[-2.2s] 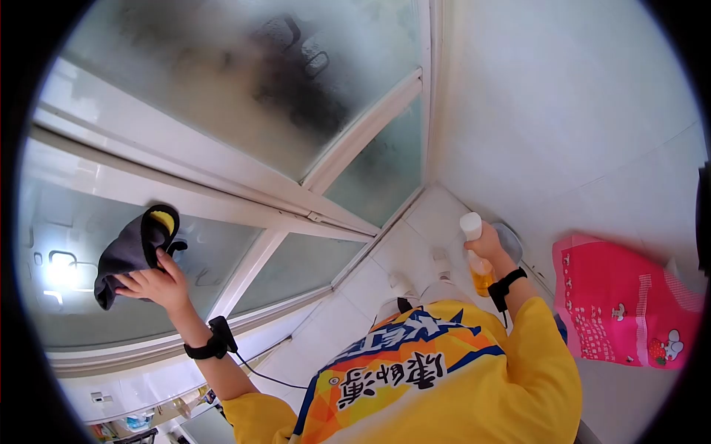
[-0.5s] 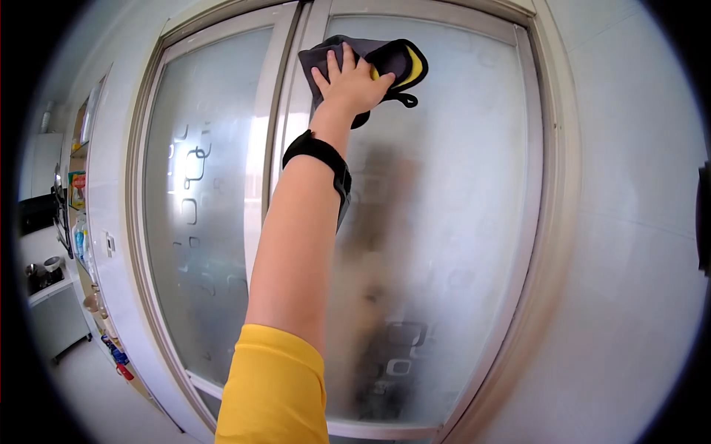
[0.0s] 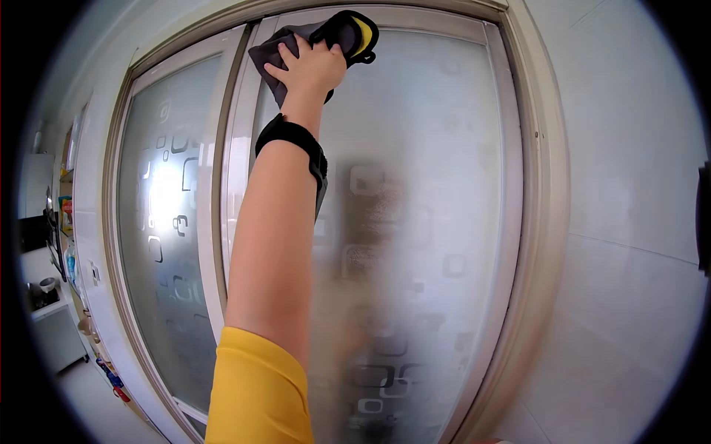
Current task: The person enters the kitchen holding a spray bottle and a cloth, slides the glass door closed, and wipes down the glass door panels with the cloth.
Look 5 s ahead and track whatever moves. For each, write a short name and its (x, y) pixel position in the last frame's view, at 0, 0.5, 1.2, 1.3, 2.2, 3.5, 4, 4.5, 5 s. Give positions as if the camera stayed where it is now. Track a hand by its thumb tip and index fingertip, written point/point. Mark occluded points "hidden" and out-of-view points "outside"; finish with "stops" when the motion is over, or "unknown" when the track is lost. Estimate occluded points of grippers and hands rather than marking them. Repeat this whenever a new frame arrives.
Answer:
dark gray and yellow cloth: hidden hidden (480, 139) (474, 139) (398, 194) (472, 319) (269, 296) (305, 436) (350, 329)

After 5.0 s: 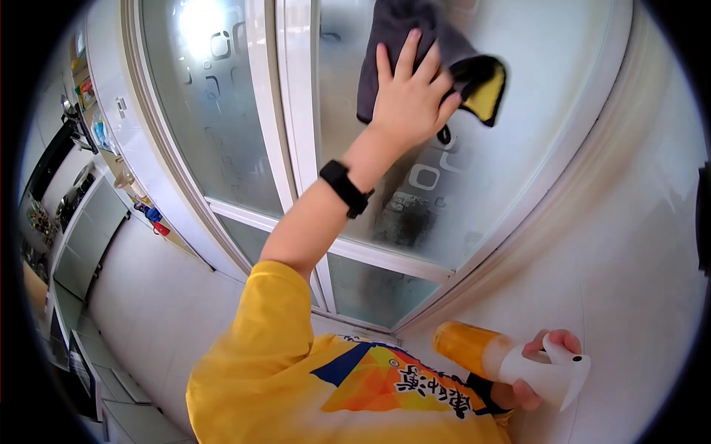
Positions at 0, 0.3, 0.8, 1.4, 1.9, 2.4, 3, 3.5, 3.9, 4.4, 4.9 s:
dark gray and yellow cloth: (424, 67) (417, 187) (339, 241) (437, 263) (517, 150) (561, 112) (424, 229) (532, 4) (416, 223) (363, 242) (351, 249)
orange spray bottle with white head: (509, 361) (505, 355) (512, 355) (510, 344) (507, 340) (509, 342) (505, 358) (471, 362) (408, 362) (355, 368) (344, 365)
left hand: (448, 106)/(452, 78) (424, 205)/(428, 191) (337, 254)/(334, 245) (438, 274)/(449, 267) (516, 173)/(536, 163) (527, 115)/(537, 85) (426, 241)/(441, 234) (538, 26)/(549, 7) (410, 226)/(426, 226) (353, 242)/(369, 241) (345, 250)/(362, 252)
right hand: (521, 384)/(561, 347) (515, 380)/(562, 347) (519, 383)/(566, 350) (510, 376)/(562, 339) (508, 370)/(560, 332) (507, 368)/(555, 339) (493, 374)/(525, 333) (455, 371)/(479, 336) (401, 357)/(418, 341) (361, 358)/(374, 355) (342, 357)/(358, 355)

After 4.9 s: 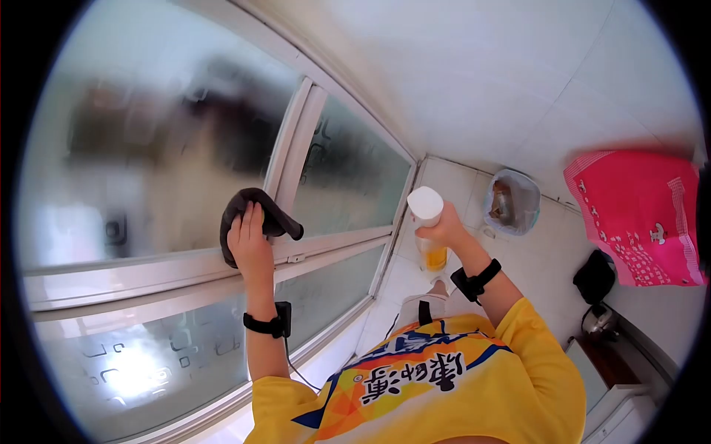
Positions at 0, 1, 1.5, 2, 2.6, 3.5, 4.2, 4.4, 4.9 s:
dark gray and yellow cloth: (256, 220) (314, 211) (340, 132) (378, 141) (404, 166) (397, 203) (397, 185) (383, 219) (389, 188)
orange spray bottle with white head: (430, 230) (469, 223) (516, 227) (519, 241) (491, 237) (464, 231) (468, 232) stops
left hand: (259, 228)/(259, 205) (304, 241)/(302, 215) (338, 158)/(333, 129) (372, 159)/(376, 137) (398, 175)/(403, 162) (396, 210)/(398, 206) (396, 193)/(395, 189) (382, 223)/(381, 221) (388, 196)/(389, 192)
right hand: (418, 233)/(416, 210) (469, 240)/(464, 215) (509, 239)/(508, 215) (508, 237)/(511, 226) (485, 239)/(487, 235) (460, 232)/(459, 231) (462, 237)/(462, 229) (459, 240)/(460, 233) (458, 243)/(459, 234)

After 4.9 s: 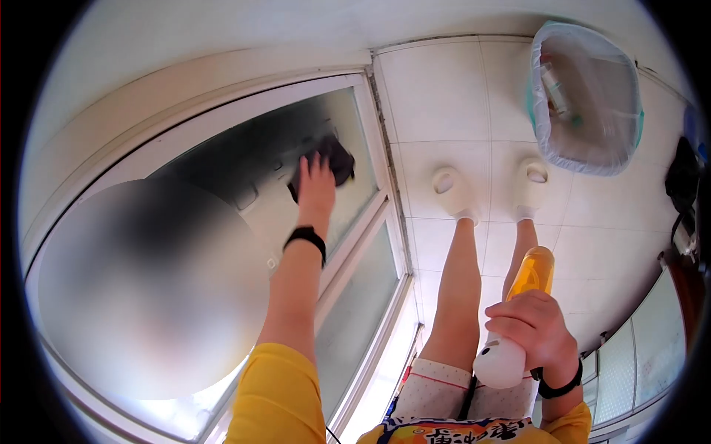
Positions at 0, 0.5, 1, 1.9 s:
dark gray and yellow cloth: (323, 166) (275, 138) (274, 318) (368, 193)
orange spray bottle with white head: (519, 316) (546, 353) (554, 398) (519, 299)
left hand: (329, 185)/(327, 172) (281, 176)/(287, 166) (282, 335)/(282, 318) (368, 208)/(364, 202)
right hand: (495, 342)/(495, 324) (519, 377)/(525, 358) (525, 423)/(527, 414) (505, 314)/(507, 299)

